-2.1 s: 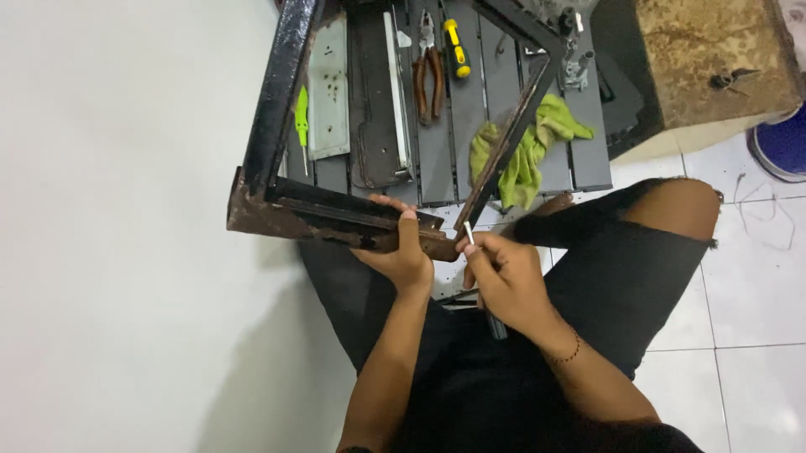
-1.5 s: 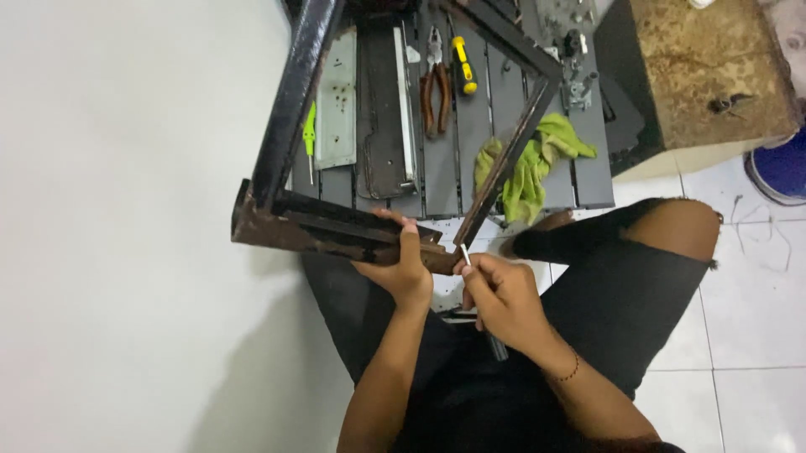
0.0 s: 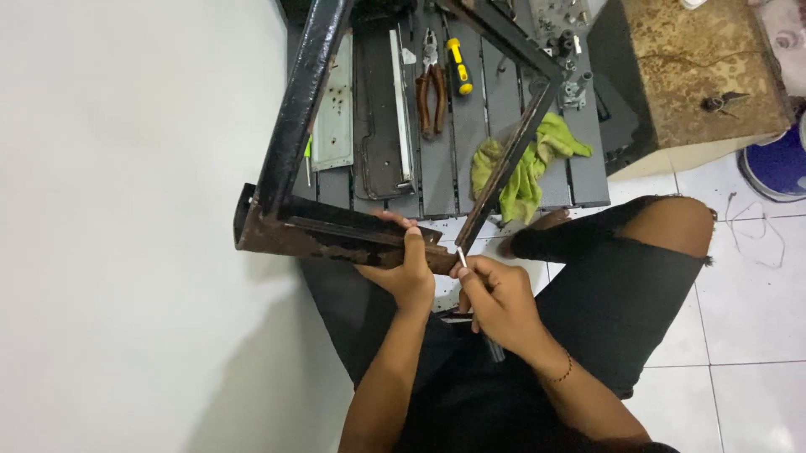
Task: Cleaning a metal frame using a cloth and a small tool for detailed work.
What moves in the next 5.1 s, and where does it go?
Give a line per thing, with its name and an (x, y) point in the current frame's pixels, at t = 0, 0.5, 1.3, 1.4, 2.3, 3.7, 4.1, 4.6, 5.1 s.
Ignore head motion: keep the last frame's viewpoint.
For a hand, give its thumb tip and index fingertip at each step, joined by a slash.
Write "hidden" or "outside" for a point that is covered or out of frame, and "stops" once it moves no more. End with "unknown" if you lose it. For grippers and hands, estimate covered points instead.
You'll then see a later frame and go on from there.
rusty black rectangular metal frame: (398, 126) (395, 125) (416, 132) (429, 132) (465, 149) (465, 149) (472, 155) (475, 158) (478, 161)
small black-handled tool with silver tip: (480, 305) (489, 313) (505, 292) (502, 297) (472, 290) (468, 290) (463, 285) stops
left hand: (417, 222)/(367, 217) (410, 222)/(365, 216) (420, 226)/(369, 219) (419, 223)/(375, 217) (384, 242)/(399, 219) (398, 240)/(395, 217) (411, 247)/(400, 218) (410, 250)/(405, 223) (416, 252)/(407, 224)
right hand: (465, 271)/(452, 280) (473, 277)/(457, 278) (488, 257)/(470, 263) (485, 272)/(461, 262) (452, 281)/(433, 257) (447, 279)/(426, 266) (443, 275)/(423, 262) stops

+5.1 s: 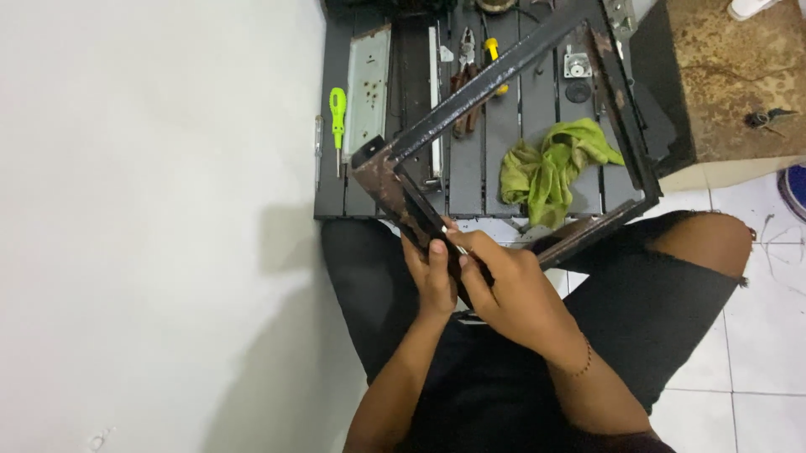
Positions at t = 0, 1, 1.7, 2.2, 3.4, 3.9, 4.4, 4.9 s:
rusty black rectangular metal frame: (506, 154) (521, 158) (523, 158) (522, 157) (519, 159) (512, 164) stops
right hand: (465, 260)/(446, 248) (470, 248)/(451, 232) (473, 257)/(454, 249) (471, 251)/(452, 243) (475, 258)/(462, 257) (473, 259)/(463, 255) (470, 266)/(462, 262) (470, 262)/(466, 268)

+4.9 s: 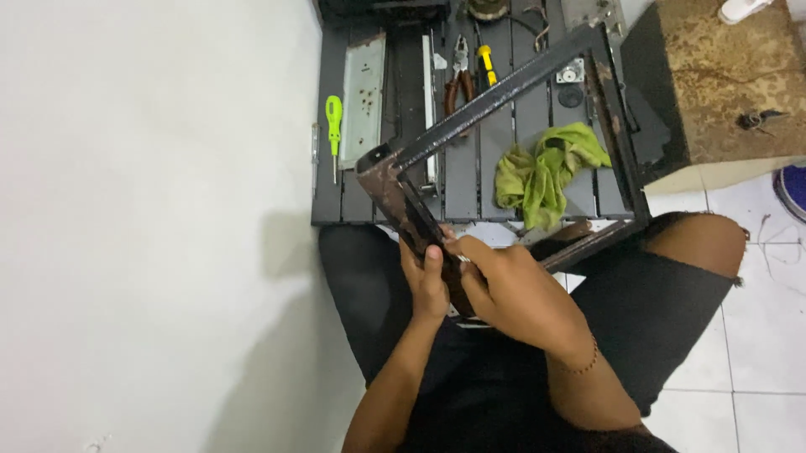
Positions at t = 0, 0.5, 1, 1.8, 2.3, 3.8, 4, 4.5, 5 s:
rusty black rectangular metal frame: (508, 169) (511, 175) (523, 182) (515, 169) (517, 165) (517, 179) (521, 177) (518, 179) (525, 181)
left hand: (437, 247)/(431, 217) (437, 248)/(432, 218) (438, 249)/(440, 233) (418, 243)/(429, 216) (427, 238)/(430, 216) (446, 247)/(431, 214) (445, 248)/(425, 213) (446, 249)/(428, 215) (454, 249)/(426, 211)
right hand: (465, 265)/(461, 271) (464, 269)/(466, 281) (463, 258)/(455, 261) (482, 254)/(468, 228) (468, 269)/(450, 238) (467, 267)/(453, 246) (464, 265)/(450, 238) (461, 250)/(447, 228) (460, 253)/(450, 231)

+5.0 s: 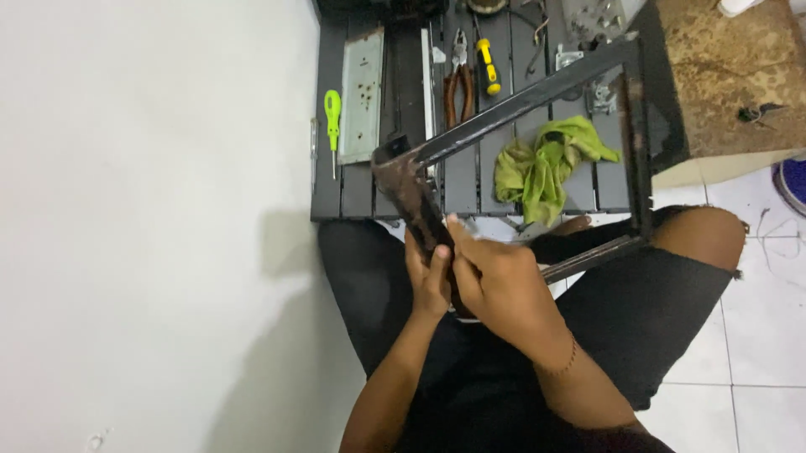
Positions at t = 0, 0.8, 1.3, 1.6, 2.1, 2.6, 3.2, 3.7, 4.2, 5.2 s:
rusty black rectangular metal frame: (523, 176) (534, 178) (539, 181) (511, 168) (418, 150) (432, 144) (437, 144) stops
small black-handled tool with silver tip: (477, 269) (489, 263) (499, 256) (514, 254) (566, 280) (538, 254) (550, 242) (546, 242) (545, 238) (536, 247)
left hand: (452, 245)/(423, 208) (449, 248)/(431, 209) (450, 244)/(445, 214) (433, 237)/(428, 207) (354, 237)/(372, 217) (360, 233)/(384, 213) (360, 233)/(392, 214) stops
right hand: (458, 249)/(447, 227) (474, 242)/(461, 210) (479, 233)/(459, 214) (500, 251)/(485, 234) (564, 279)/(551, 280) (528, 253)/(531, 247) (538, 227)/(535, 231) (541, 233)/(539, 244) (541, 235)/(542, 245) (534, 248)/(533, 250)

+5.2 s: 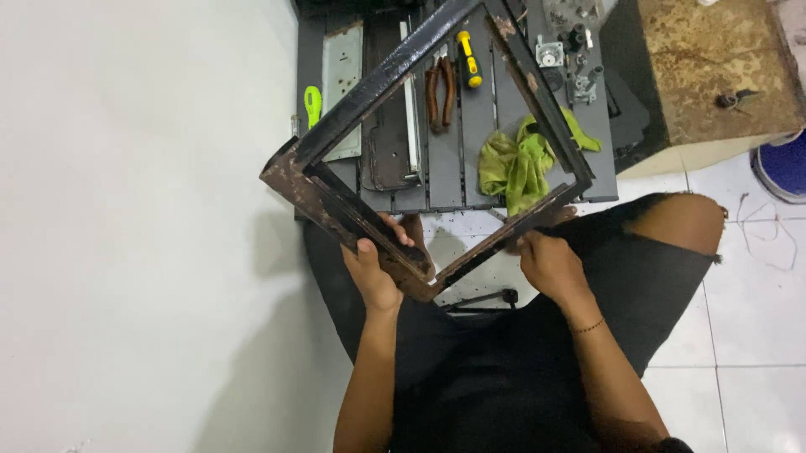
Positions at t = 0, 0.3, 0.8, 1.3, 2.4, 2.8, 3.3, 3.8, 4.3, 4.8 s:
rusty black rectangular metal frame: (428, 151) (430, 149) (432, 149) (430, 149) (434, 151) (434, 152) (457, 159) (494, 179) (505, 184) (505, 187)
small black-handled tool with silver tip: (529, 245) (530, 250) (527, 260) (529, 260) (528, 258) (530, 262) (554, 319) (474, 265) (471, 270) (477, 261)
left hand: (350, 239)/(385, 220) (352, 240)/(388, 220) (354, 238)/(391, 220) (350, 239)/(385, 219) (358, 240)/(384, 219) (354, 240)/(390, 221) (386, 245)/(395, 219) (409, 243)/(412, 217) (415, 246)/(417, 219) (418, 248)/(420, 214)
right hand: (527, 247)/(527, 249) (533, 235)/(521, 245) (521, 228)/(510, 238) (525, 233)/(517, 239) (514, 219)/(515, 233) (513, 229)/(515, 238) (537, 318)/(509, 297) (456, 259)/(440, 237) (452, 261)/(438, 246) (456, 242)/(444, 232)

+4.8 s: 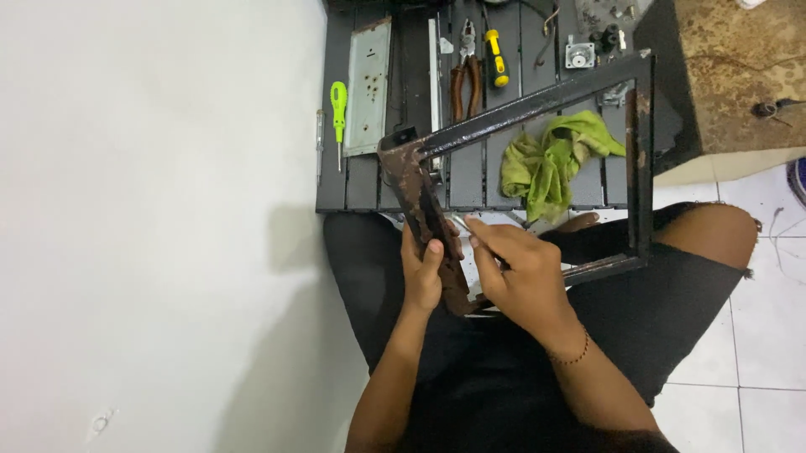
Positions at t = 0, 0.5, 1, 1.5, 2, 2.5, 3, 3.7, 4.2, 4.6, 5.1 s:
rusty black rectangular metal frame: (526, 184) (522, 181) (532, 183) (522, 176) (531, 185) (531, 191) (533, 192) (539, 190) (545, 193) stops
left hand: (435, 241)/(438, 208) (448, 239)/(436, 207) (451, 243)/(449, 219) (447, 243)/(433, 205) (452, 246)/(445, 221) (460, 251)/(450, 225) (456, 250)/(449, 222) (461, 250)/(451, 216) stops
right hand: (475, 235)/(464, 224) (480, 241)/(462, 229) (489, 238)/(472, 218) (474, 245)/(461, 229) (474, 244)/(459, 224) (475, 252)/(462, 241) (475, 248)/(464, 255) (478, 244)/(464, 227) (481, 246)/(469, 232) (482, 237)/(469, 221) (478, 243)/(466, 229)

